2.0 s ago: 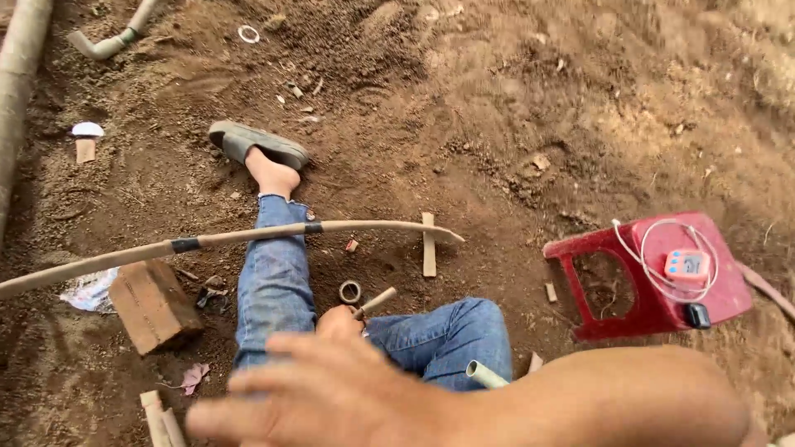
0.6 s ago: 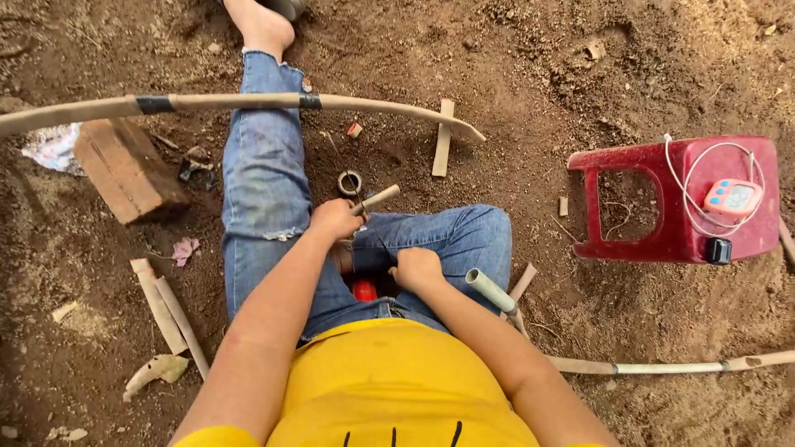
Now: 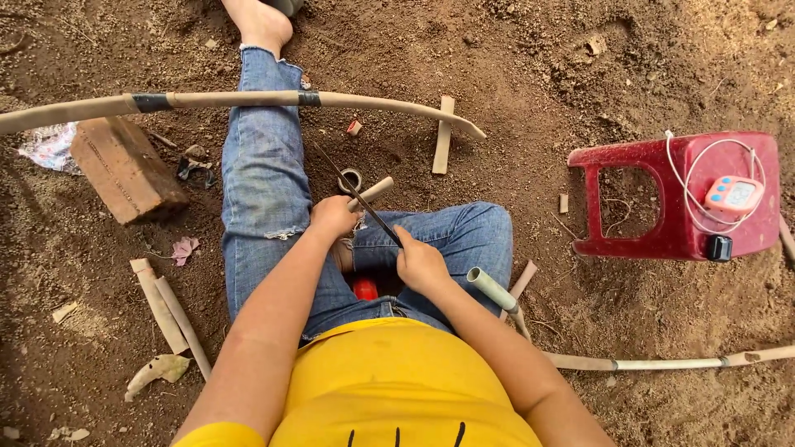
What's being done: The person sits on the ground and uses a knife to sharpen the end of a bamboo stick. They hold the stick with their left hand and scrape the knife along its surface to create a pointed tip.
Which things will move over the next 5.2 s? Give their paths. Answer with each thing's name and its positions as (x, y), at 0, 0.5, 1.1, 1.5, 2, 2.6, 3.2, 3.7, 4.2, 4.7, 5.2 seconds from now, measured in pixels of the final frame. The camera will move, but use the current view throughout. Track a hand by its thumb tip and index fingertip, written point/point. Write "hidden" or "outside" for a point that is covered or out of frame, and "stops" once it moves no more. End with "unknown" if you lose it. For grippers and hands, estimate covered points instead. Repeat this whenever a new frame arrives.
short tan stick: (369, 194) (364, 194) (371, 198) (371, 199) (365, 191) (369, 191) (366, 196) (365, 200) (371, 180) (377, 178) (385, 189)
long dark knife blade: (360, 199) (358, 202) (361, 199) (360, 201) (366, 209) (369, 210) (367, 215) (371, 224) (369, 212) (374, 203) (374, 206)
left hand: (359, 218)/(351, 211) (356, 217)/(344, 214) (356, 216)/(343, 218) (349, 219)/(343, 217) (350, 215)/(346, 215) (355, 214)/(347, 215) (354, 216)/(344, 218) (359, 216)/(350, 221) (347, 192)/(350, 205) (350, 181)/(353, 202) (356, 186)/(357, 204)
right hand: (406, 254)/(400, 230) (405, 255)/(387, 226) (407, 253)/(387, 223) (401, 249)/(383, 221) (410, 260)/(391, 231) (414, 262)/(395, 233) (413, 268)/(393, 238) (410, 275)/(393, 244) (407, 267)/(400, 243) (417, 248)/(410, 236) (410, 246)/(404, 234)

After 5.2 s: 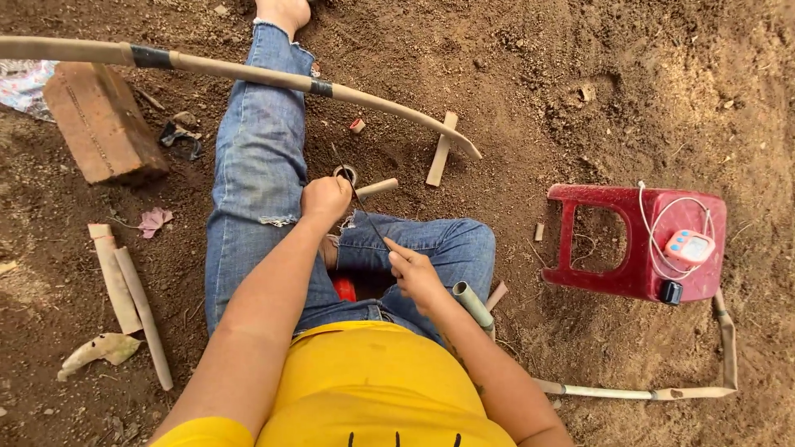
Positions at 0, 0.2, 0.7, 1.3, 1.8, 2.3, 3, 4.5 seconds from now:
left hand: (341, 180)/(336, 199) (353, 191)/(342, 202) (369, 209)/(365, 203) (361, 216)/(354, 199) (358, 221)/(347, 208) (358, 221)/(345, 212) (352, 221)/(338, 215) (346, 214)/(335, 216)
right hand: (393, 255)/(386, 241) (398, 256)/(391, 241) (413, 268)/(404, 248) (410, 271)/(402, 250) (406, 267)/(391, 235) stops

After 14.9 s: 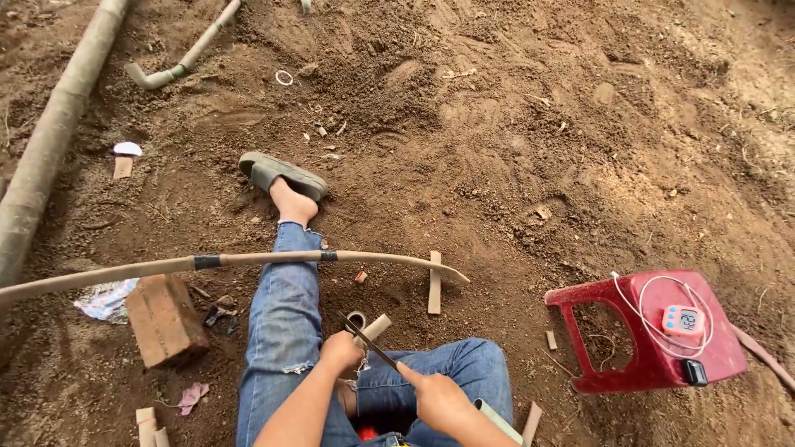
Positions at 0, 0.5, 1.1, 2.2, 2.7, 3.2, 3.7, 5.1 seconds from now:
short tan stick: (371, 332) (370, 330) (369, 331) (373, 330) (373, 336) (373, 332) (374, 322) (435, 363)
long dark knife blade: (374, 345) (373, 344) (373, 345) (372, 341) (377, 338) (378, 346) (377, 326) (528, 251)
left hand: (359, 354)/(352, 353) (358, 354)/(352, 350) (356, 349)/(349, 351) (359, 355)/(353, 351) (366, 357)/(355, 353) (368, 354)/(355, 355) (368, 345)/(359, 342) (361, 341)/(403, 345)
right hand: (420, 393)/(400, 365) (418, 390)/(398, 362) (418, 393)/(399, 364) (420, 391)/(399, 361) (422, 389)/(401, 359) (425, 394)/(402, 364) (421, 374)/(406, 342) (457, 372)/(469, 331)

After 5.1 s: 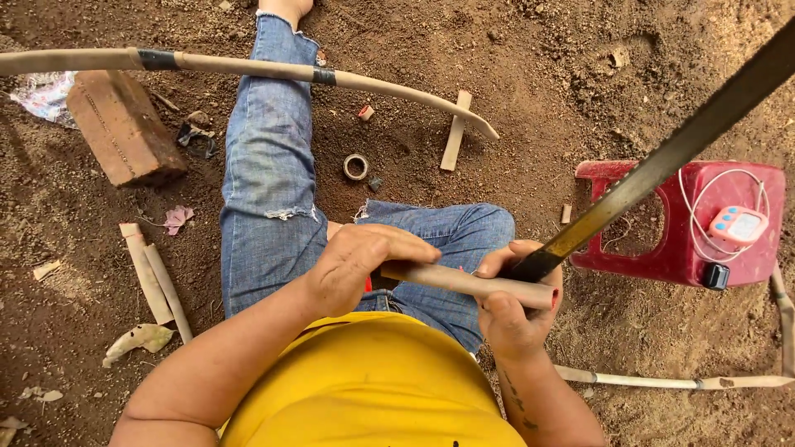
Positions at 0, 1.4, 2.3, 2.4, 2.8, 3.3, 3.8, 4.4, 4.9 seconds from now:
short tan stick: (470, 284) (380, 151) (376, 177) stops
long dark knife blade: (658, 165) (503, 121) (368, 194) (368, 194) (365, 192) (365, 189) (360, 186) (370, 193) (368, 191)
left hand: (379, 245)/(432, 254) (351, 149)/(352, 194) (352, 193)/(350, 204) (353, 192)/(349, 203) (354, 195)/(349, 199) (357, 204)/(348, 204) (351, 180)/(358, 207) (365, 207)/(352, 205) (362, 205)/(348, 203)
right hand: (493, 296)/(515, 245) (466, 226)/(456, 210) (418, 260)/(401, 229) (420, 260)/(401, 228) (418, 257)/(398, 224) (419, 253)/(398, 221) (417, 247)/(395, 216) (427, 254)/(407, 222) (421, 255)/(400, 223)

